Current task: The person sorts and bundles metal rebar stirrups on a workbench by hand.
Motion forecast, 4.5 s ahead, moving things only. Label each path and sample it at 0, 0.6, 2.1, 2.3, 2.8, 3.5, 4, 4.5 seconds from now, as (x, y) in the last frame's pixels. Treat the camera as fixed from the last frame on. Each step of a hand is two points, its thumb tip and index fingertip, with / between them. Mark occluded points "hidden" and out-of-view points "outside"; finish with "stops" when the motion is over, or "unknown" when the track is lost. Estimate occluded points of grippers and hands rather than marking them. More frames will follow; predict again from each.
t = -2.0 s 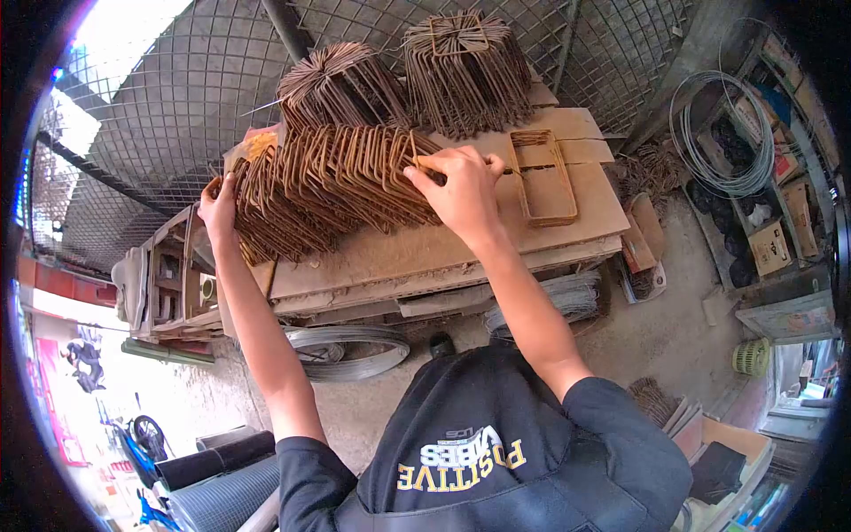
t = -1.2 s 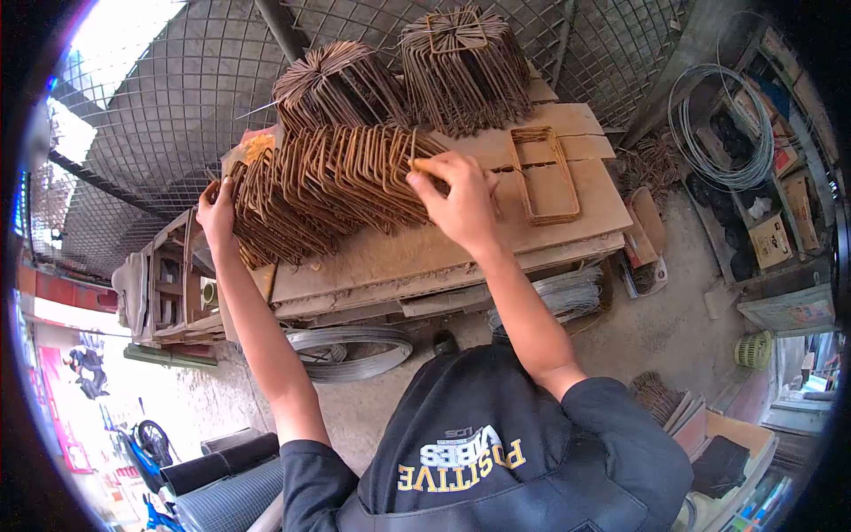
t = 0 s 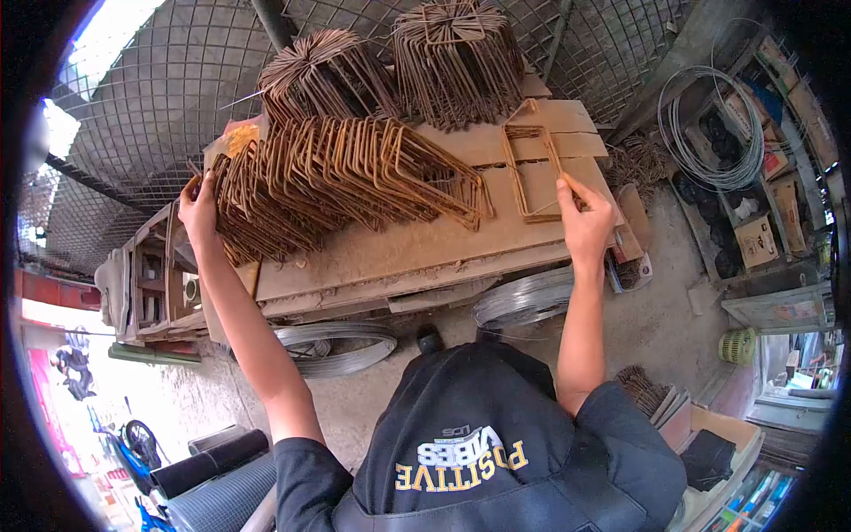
rusty rectangular rebar stirrup: (537, 160) (522, 165) (445, 183) (440, 174) (446, 176) hidden hidden hidden
rusty rectangular rebar stirrup: hidden hidden (536, 173) (536, 173) (536, 173) (536, 173) (526, 159) (505, 167)
right hand: (563, 184)/(566, 178) (550, 171)/(555, 163) (460, 202)/(457, 192) (478, 182)/(478, 171) (440, 200)/(441, 188) (565, 195)/(578, 188) (551, 177)/(556, 164) (529, 155)/(532, 143)

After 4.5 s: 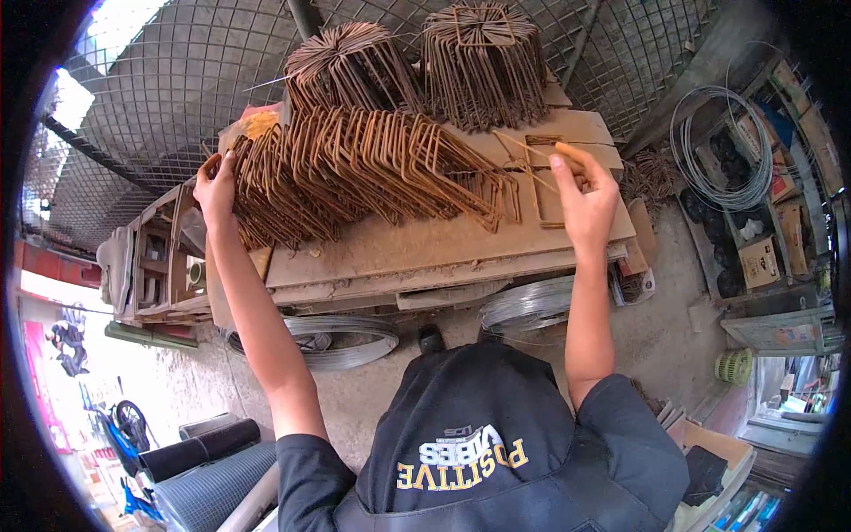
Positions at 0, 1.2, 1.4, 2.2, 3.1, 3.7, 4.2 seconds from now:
rusty rectangular rebar stirrup: (532, 170) (478, 177) (469, 176) hidden hidden hidden hidden
rusty rectangular rebar stirrup: hidden (557, 181) (557, 181) (554, 181) (542, 179) (487, 176) (472, 177)
right hand: (555, 161)/(558, 150) (464, 187)/(463, 175) (442, 177)/(443, 165) (576, 209)/(590, 202) (561, 177)/(565, 166) (473, 163)/(478, 143) (433, 187)/(444, 159)

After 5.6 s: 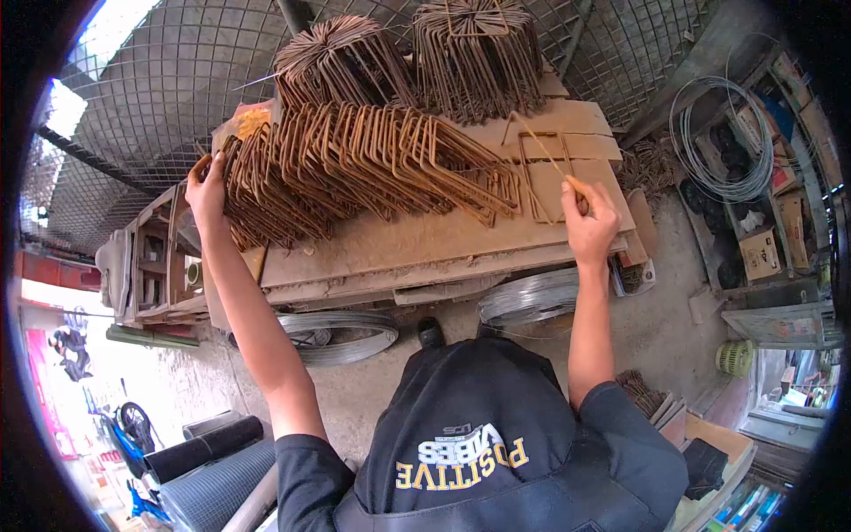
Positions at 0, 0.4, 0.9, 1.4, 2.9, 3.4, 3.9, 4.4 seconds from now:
rusty rectangular rebar stirrup: (541, 166) (545, 177) (486, 172) (475, 176) hidden hidden hidden hidden
rusty rectangular rebar stirrup: (551, 177) (551, 177) (551, 177) (551, 177) (551, 177) (551, 177) (540, 157) (510, 159)
right hand: (568, 187)/(573, 177) (578, 166)/(583, 154) (502, 147)/(508, 105) (464, 197)/(465, 173) (574, 207)/(590, 196) (582, 200)/(587, 202) (570, 150)/(577, 143) (511, 129)/(516, 114)

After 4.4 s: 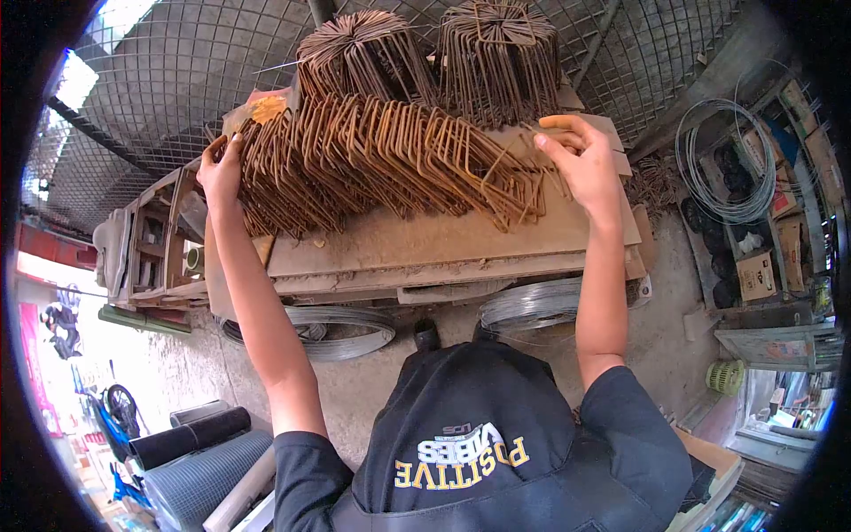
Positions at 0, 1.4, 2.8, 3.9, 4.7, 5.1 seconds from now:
bundle of rusty rebar stirrups: (372, 157) (371, 159) (377, 158) (306, 172) (310, 155) (292, 156)
rusty rectangular rebar stirrup: (539, 166) (515, 178) hidden hidden hidden hidden
thin steel tie wire: hidden hidden (501, 140) (467, 125) (481, 54) outside
left hand: (234, 137)/(225, 138) (235, 135)/(226, 137) (236, 135)/(211, 148) (173, 157)/(152, 148) (180, 122)/(175, 158) (189, 81)/(175, 131)
right hand: (537, 137)/(541, 124) (536, 208)/(537, 179) (578, 176)/(523, 156) (519, 112)/(501, 104) (510, 76)/(492, 93) outside/(438, 17)

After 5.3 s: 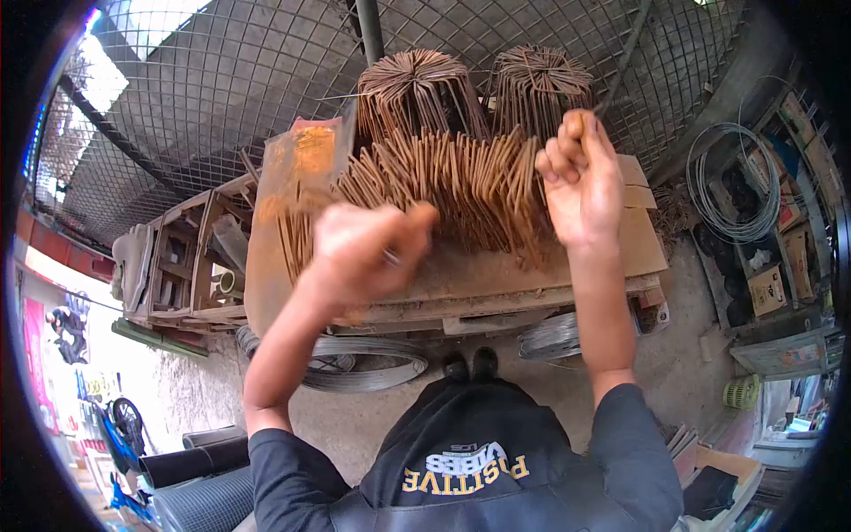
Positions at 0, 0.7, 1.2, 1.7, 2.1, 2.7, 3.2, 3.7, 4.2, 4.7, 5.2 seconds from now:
bundle of rusty rebar stirrups: (432, 199) (471, 230) (463, 227) (467, 225) (473, 228) (493, 234) (480, 217) (449, 221) stops
thin steel tie wire: (585, 113) (612, 164) (568, 165) (547, 164) (549, 160) (519, 181) (506, 215) (486, 252) (479, 244) (479, 248) (491, 259)
left hand: (429, 217)/(392, 250) (465, 76)/(442, 119) (551, 180)/(548, 146) (552, 175)/(528, 122) (561, 172)/(539, 125) (478, 117)/(494, 139) (501, 259)/(498, 265) (558, 279)/(561, 256) (557, 262)/(554, 253) (513, 330)/(542, 292) (477, 302)/(503, 280)
right hand: (592, 116)/(573, 129) (595, 174)/(570, 186) (559, 186)/(563, 177) (529, 193)/(526, 176) (526, 186)/(524, 176) (536, 197)/(530, 190) (520, 150)/(512, 154) (452, 240)/(447, 224) (464, 304)/(456, 293) (555, 257)/(559, 220) (547, 292)/(547, 256)

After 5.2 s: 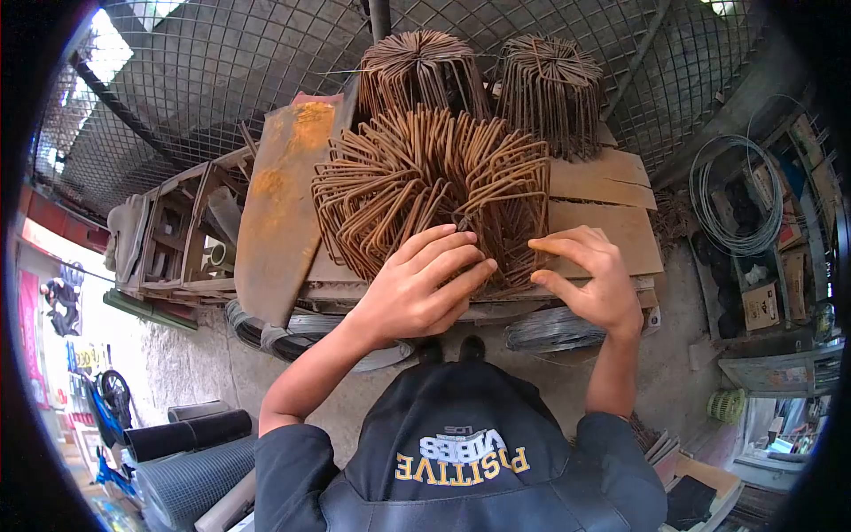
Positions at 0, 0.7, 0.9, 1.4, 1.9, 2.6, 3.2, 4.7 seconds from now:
bundle of rusty rebar stirrups: (433, 197) (439, 202) (438, 202) (427, 207) (431, 203) (433, 201) (439, 204) (408, 198)
thin steel tie wire: (481, 242) (486, 232) (478, 218) (468, 217) (452, 228) (470, 241) (456, 217) (456, 236)
left hand: (463, 285)/(492, 264) (447, 240)/(470, 195) (413, 257)/(432, 216) (459, 288)/(467, 253) (470, 289)/(473, 251) (404, 299)/(390, 271) (410, 302)/(402, 290) (337, 138)/(327, 116)
right hand: (538, 280)/(540, 243) (547, 263)/(544, 254) (571, 219)/(569, 211) (478, 150)/(477, 138) (414, 189)/(406, 176) (480, 232)/(480, 196) (469, 223)/(472, 210) (446, 220)/(453, 211)

